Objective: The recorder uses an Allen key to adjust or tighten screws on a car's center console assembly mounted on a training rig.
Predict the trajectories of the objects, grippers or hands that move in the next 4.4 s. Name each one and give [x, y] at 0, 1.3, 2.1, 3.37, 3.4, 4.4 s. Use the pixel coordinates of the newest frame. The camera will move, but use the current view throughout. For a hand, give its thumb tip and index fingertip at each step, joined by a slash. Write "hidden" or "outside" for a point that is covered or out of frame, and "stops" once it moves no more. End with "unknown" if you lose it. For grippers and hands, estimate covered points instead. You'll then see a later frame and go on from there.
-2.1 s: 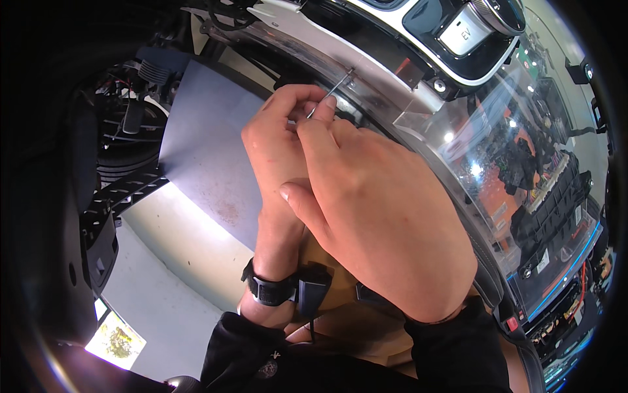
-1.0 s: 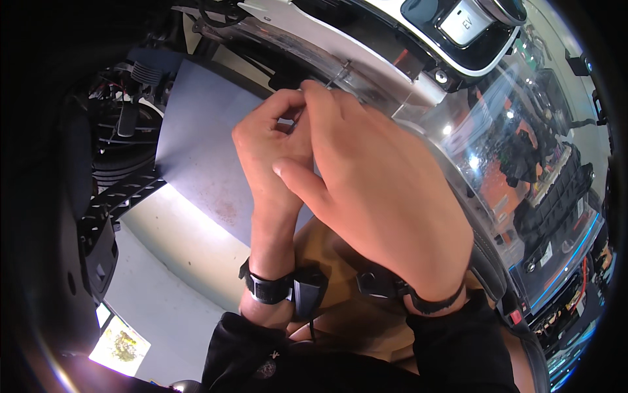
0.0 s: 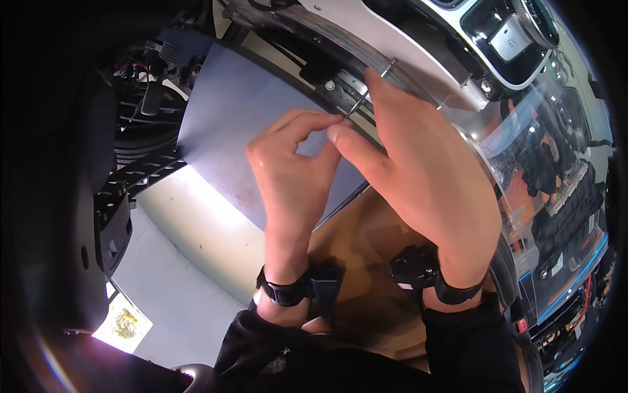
silver L-shaped Allen key: [359, 102] [358, 106] [360, 102] [360, 97] [360, 97] [359, 87]
left hand: [337, 131]/[334, 123] [337, 138]/[343, 124] [327, 140]/[324, 125] [325, 142]/[326, 129] [326, 143]/[327, 130] [330, 119]/[328, 110]
right hand: [344, 133]/[378, 85] [335, 169]/[353, 136] [337, 160]/[357, 145] [336, 163]/[360, 136] [335, 163]/[360, 134] [339, 148]/[358, 134]

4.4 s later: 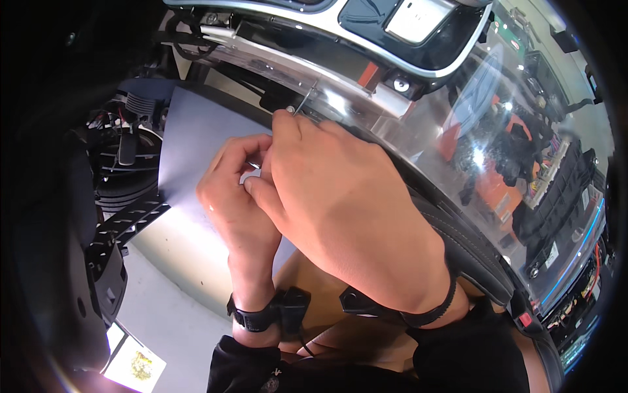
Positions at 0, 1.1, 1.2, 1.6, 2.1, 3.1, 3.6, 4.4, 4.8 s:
silver L-shaped Allen key: [293, 116] [292, 123] [291, 122] [289, 119] [294, 119] [297, 117] [294, 117] [300, 123] [301, 131]
left hand: [273, 154]/[270, 145] [292, 153]/[286, 141] [289, 153]/[281, 137] [279, 154]/[271, 131] [284, 159]/[275, 136] [285, 148]/[281, 140] [285, 151]/[281, 135] [316, 89]/[324, 92] [315, 86]/[330, 99]
right hand: [279, 185]/[297, 166] [281, 184]/[299, 150] [281, 182]/[299, 149] [276, 174]/[293, 144] [280, 179]/[301, 151] [282, 179]/[299, 156] [278, 180]/[298, 152] [271, 177]/[302, 148] [275, 184]/[300, 140]

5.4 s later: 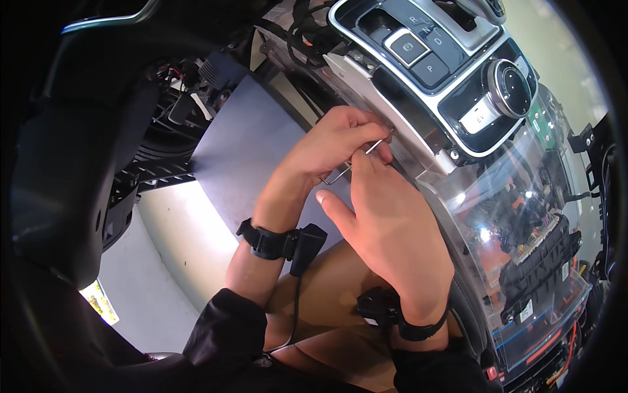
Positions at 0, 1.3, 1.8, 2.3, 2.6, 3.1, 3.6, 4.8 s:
silver L-shaped Allen key: [363, 155] [341, 140] [350, 141] [350, 139] [345, 145] [330, 127] [313, 105] [315, 105]
left hand: [385, 130]/[385, 142] [308, 141]/[329, 160] [339, 189]/[327, 160] [337, 173]/[331, 160] [329, 160]/[323, 157] [311, 139]/[311, 144] [294, 118]/[292, 126] [295, 119]/[296, 125]
right hand: [329, 199]/[357, 160] [316, 208]/[343, 133] [313, 202]/[356, 121] [315, 198]/[356, 119] [311, 198]/[353, 120] [312, 194]/[351, 115] [315, 201]/[344, 128] [317, 211]/[339, 153]

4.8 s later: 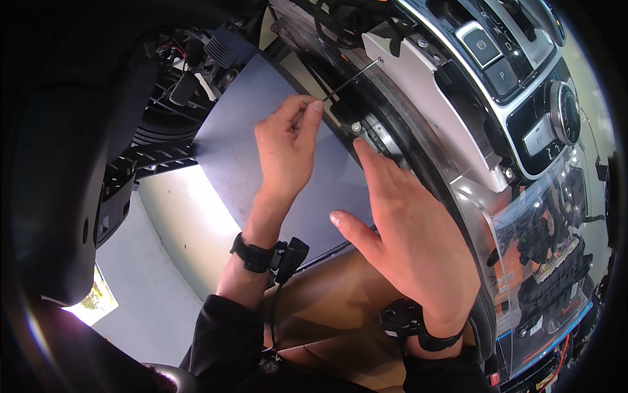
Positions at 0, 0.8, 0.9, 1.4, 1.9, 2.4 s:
silver L-shaped Allen key: [339, 89] [343, 93] [339, 89] [344, 90] [336, 103] [337, 91]
left hand: [316, 104]/[316, 111] [322, 101]/[326, 116] [314, 95]/[327, 117] [318, 99]/[328, 125] [322, 98]/[333, 106] [306, 95]/[325, 117]
right hand: [343, 215]/[369, 148] [342, 221]/[363, 159] [343, 220]/[363, 159] [343, 216]/[362, 150] [342, 143]/[351, 84] [349, 157]/[355, 111]

